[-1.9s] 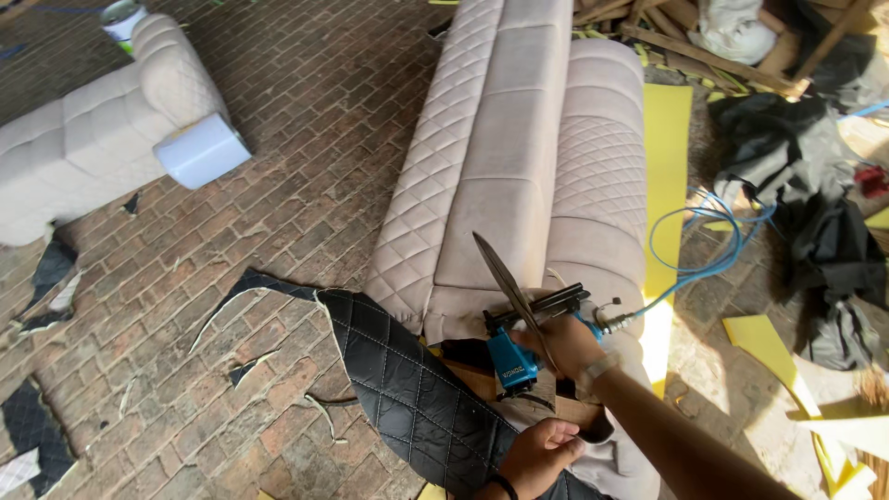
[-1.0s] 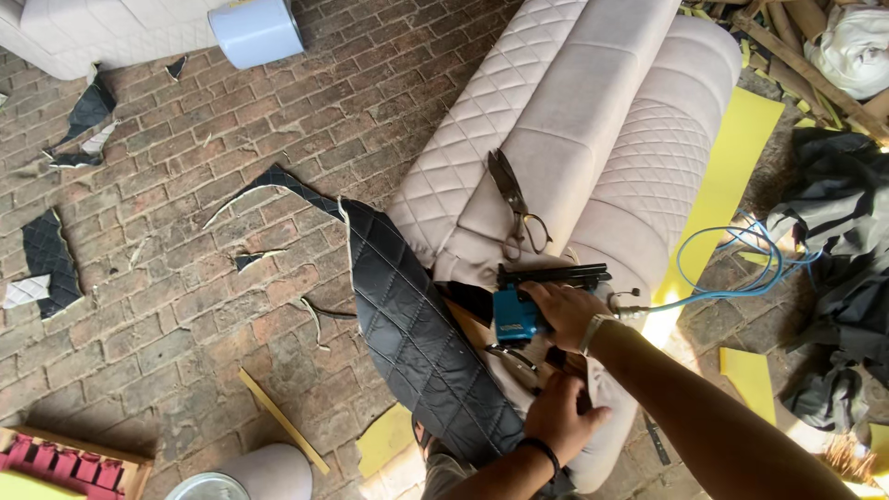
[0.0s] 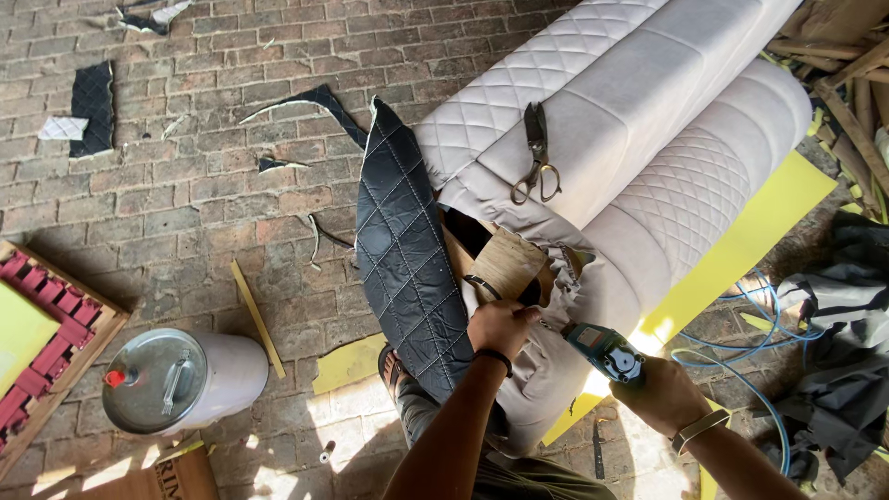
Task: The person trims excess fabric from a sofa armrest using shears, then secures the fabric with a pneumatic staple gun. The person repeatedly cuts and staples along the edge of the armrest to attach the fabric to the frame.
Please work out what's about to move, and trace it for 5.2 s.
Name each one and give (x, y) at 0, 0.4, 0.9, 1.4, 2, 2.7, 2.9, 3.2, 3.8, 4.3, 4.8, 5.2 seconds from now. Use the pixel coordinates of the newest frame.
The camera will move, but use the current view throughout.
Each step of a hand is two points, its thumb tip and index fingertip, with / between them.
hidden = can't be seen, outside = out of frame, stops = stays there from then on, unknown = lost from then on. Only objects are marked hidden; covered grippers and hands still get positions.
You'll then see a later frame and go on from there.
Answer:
blue pneumatic staple gun: (607, 354) (597, 372) (592, 394) (634, 393) (654, 341) (619, 295) (613, 292) (609, 290) (628, 304) stops
pale grey pleated armrest fabric: (563, 317) (565, 307) (569, 308) (568, 317) (566, 305) (562, 307) (565, 309) (566, 311) (575, 310) stops
left hand: (539, 312)/(526, 312) (543, 314)/(529, 314) (545, 317)/(530, 318) (551, 308)/(539, 300) (587, 277)/(565, 282) (569, 277)/(552, 286) (565, 277)/(553, 286) (563, 275)/(552, 282) (576, 292)/(562, 291) (570, 286)/(563, 286) (569, 284)/(561, 285) (568, 288)/(558, 291)
right hand: (616, 382)/(628, 385) (615, 400)/(618, 386) (609, 418)/(608, 399) (637, 417)/(648, 389) (664, 366)/(666, 349) (638, 319)/(639, 308) (633, 317)/(642, 314) (638, 313)/(643, 311) (652, 333)/(653, 324) stops

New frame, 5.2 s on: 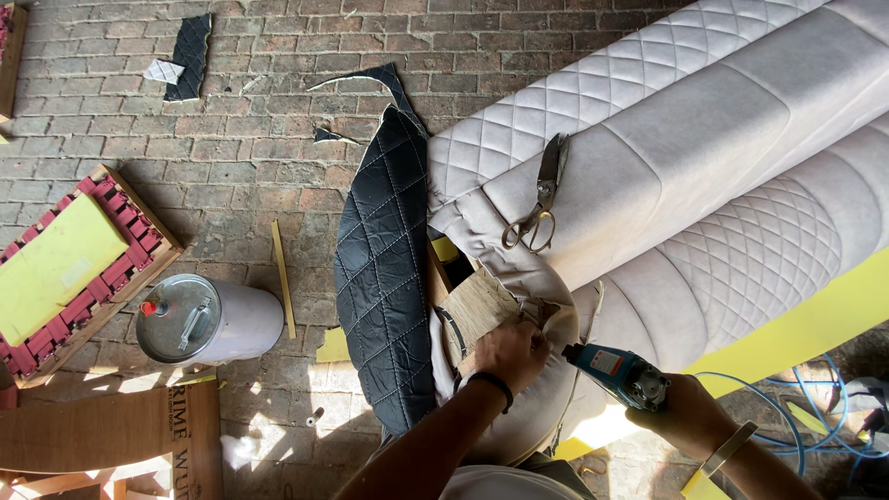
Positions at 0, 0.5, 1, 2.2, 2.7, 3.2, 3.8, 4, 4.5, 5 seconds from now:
blue pneumatic staple gun: (618, 375) (597, 368) (596, 359) (604, 338) (598, 339) (635, 333) (607, 307) (626, 323) (607, 341) (600, 332)
left hand: (547, 344)/(537, 344) (540, 341)/(533, 338) (507, 331)/(508, 326) (548, 325)/(534, 324) (540, 322)/(530, 317) (543, 313)/(551, 302) (549, 317)/(564, 315) (540, 319)/(545, 316) (526, 323)/(544, 316) (526, 335)/(542, 318)
right hand: (628, 412)/(640, 404) (615, 405)/(623, 400) (615, 393)/(629, 396) (624, 373)/(636, 363) (630, 368)/(635, 362) (635, 367)/(648, 360) (597, 341)/(609, 351) (618, 362)/(633, 362) (625, 375)/(635, 362) (629, 364)/(634, 353)

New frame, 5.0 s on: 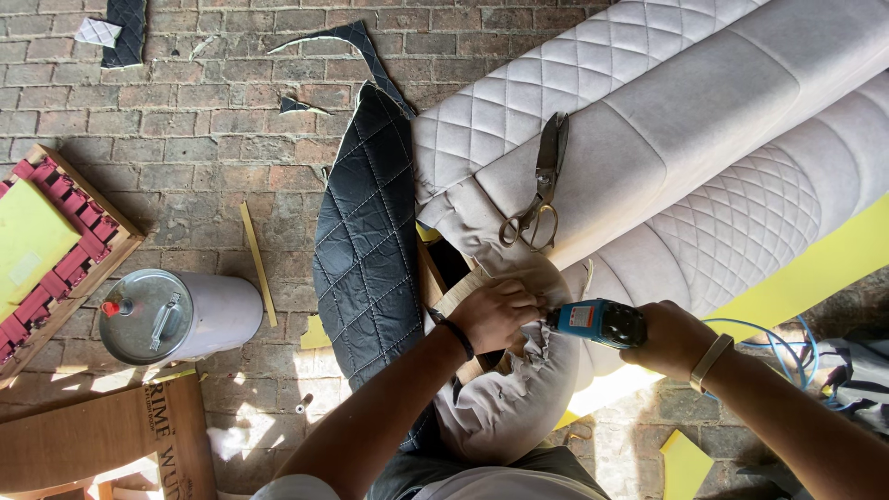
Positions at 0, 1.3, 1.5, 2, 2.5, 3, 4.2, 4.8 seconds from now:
blue pneumatic staple gun: (597, 322) (618, 349) (546, 398) (483, 390) (482, 384) (474, 390) stops
pale grey pleated armrest fabric: (546, 354) (545, 343) (551, 337) (537, 338) (545, 330) (536, 303) (536, 309) (535, 314)
left hand: (523, 330)/(540, 314) (537, 296)/(554, 289) (530, 301)/(552, 293) (538, 296)/(554, 292) (518, 262)/(535, 229) (537, 253)/(561, 197) (530, 305)/(540, 292) (530, 307)/(534, 305)
right hand: (628, 356)/(632, 344) (612, 386)/(622, 377) (552, 441)/(558, 384) (470, 414)/(481, 363) (467, 420)/(475, 364) (528, 322)/(562, 316) (543, 309)/(551, 317) (536, 320)/(549, 316)

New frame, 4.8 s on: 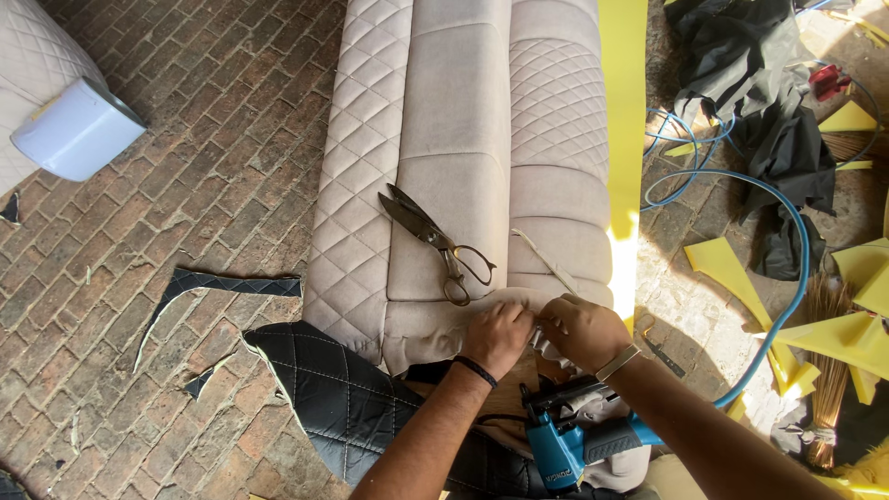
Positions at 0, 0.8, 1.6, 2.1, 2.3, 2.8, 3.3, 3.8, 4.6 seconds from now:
blue pneumatic staple gun: (569, 435) (573, 429) (600, 323) (566, 293) (551, 284) (565, 258) (556, 281) (552, 258) (534, 281)
pale grey pleated armrest fabric: (535, 322) (550, 333) (583, 353) (574, 333) (562, 330) (557, 331) (556, 331) (551, 319) (557, 325)
left hand: (525, 320)/(525, 316) (525, 331)/(524, 330) (531, 348)/(532, 323) (531, 345)/(529, 325) (524, 343)/(522, 328) (540, 316)/(531, 326) (527, 325)/(524, 332) (521, 312)/(512, 316) (514, 325)/(507, 328)
right hand: (541, 329)/(544, 315) (570, 456)/(566, 421) (616, 319)/(588, 302) (593, 287)/(568, 283) (583, 278)/(562, 274) (593, 258)/(576, 244) (585, 277)/(570, 266) (580, 262)/(560, 250) (562, 271)/(541, 268)

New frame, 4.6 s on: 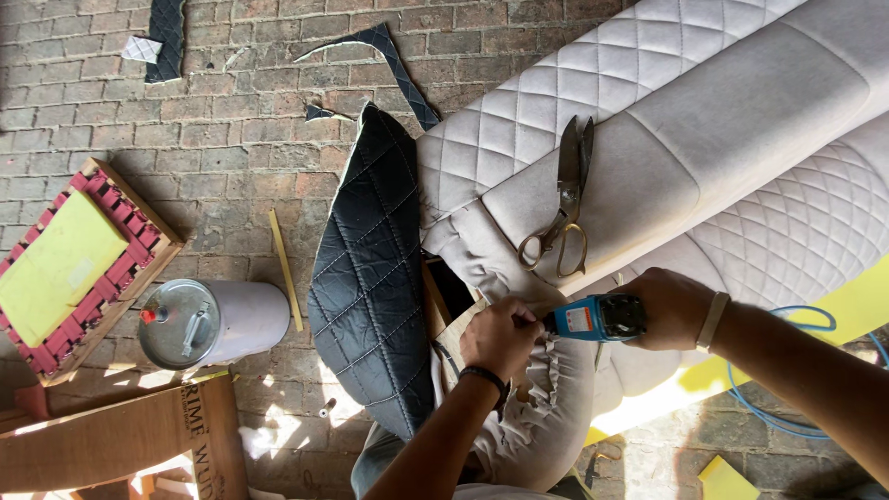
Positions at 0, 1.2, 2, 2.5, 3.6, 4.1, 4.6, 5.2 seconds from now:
blue pneumatic staple gun: (594, 318) (581, 297) outside outside outside (430, 448) (436, 445) (430, 482)
quilted fabric panel with black backing: (372, 278) (372, 278) (372, 278) (372, 278) (453, 340) (470, 364) (475, 352) (466, 369)
pale grey pleated armrest fabric: (558, 368) (563, 356) (545, 406) stops
left hand: (536, 326)/(530, 321) (528, 316)/(528, 313) (547, 348)/(561, 296) (361, 286)/(330, 242) (488, 441)/(504, 422) (505, 439)/(516, 436) (505, 440)/(516, 433) (505, 422)/(537, 428)
right hand: (622, 340)/(610, 318) (618, 321)/(621, 309) outside outside (395, 469)/(397, 469) (430, 417)/(443, 418) (440, 412)/(454, 415) (407, 433)/(438, 471)

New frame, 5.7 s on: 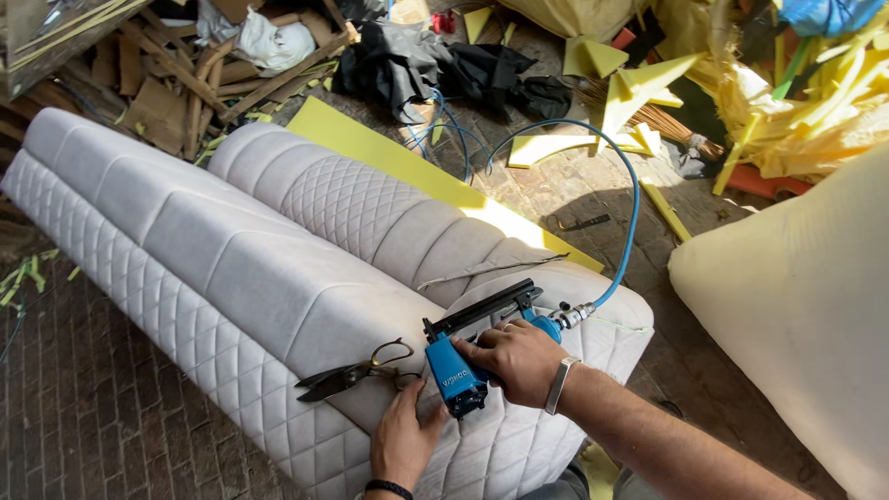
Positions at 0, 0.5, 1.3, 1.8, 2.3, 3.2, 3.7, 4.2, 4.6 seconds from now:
large metal shears: (358, 372) (358, 372) (369, 358) (596, 331) (280, 361) (295, 377) stops
blue pneumatic staple gun: (476, 350) (397, 421) (410, 444) (418, 408) (418, 408) (418, 408) (418, 408) (418, 408) (398, 439)
quilted fabric panel with black backing: (521, 410) (525, 407) (525, 407) (525, 407) (525, 407) (535, 409) (549, 392) (559, 394) (567, 376)
left hand: (446, 403)/(422, 373) (399, 480)/(398, 443) (383, 442)/(377, 431) (600, 392)/(605, 359) (300, 357)/(276, 369) (580, 347)/(572, 331) (572, 330)/(555, 328) (565, 357)/(550, 348) (595, 358)/(576, 345)
right hand: (501, 379)/(453, 340) (416, 458)/(380, 424) (411, 360)/(414, 355) (592, 388)/(600, 385) (563, 371)/(559, 356) (592, 339)/(594, 332) (581, 340)/(582, 331) (564, 323)/(563, 311) (446, 460)/(425, 439)

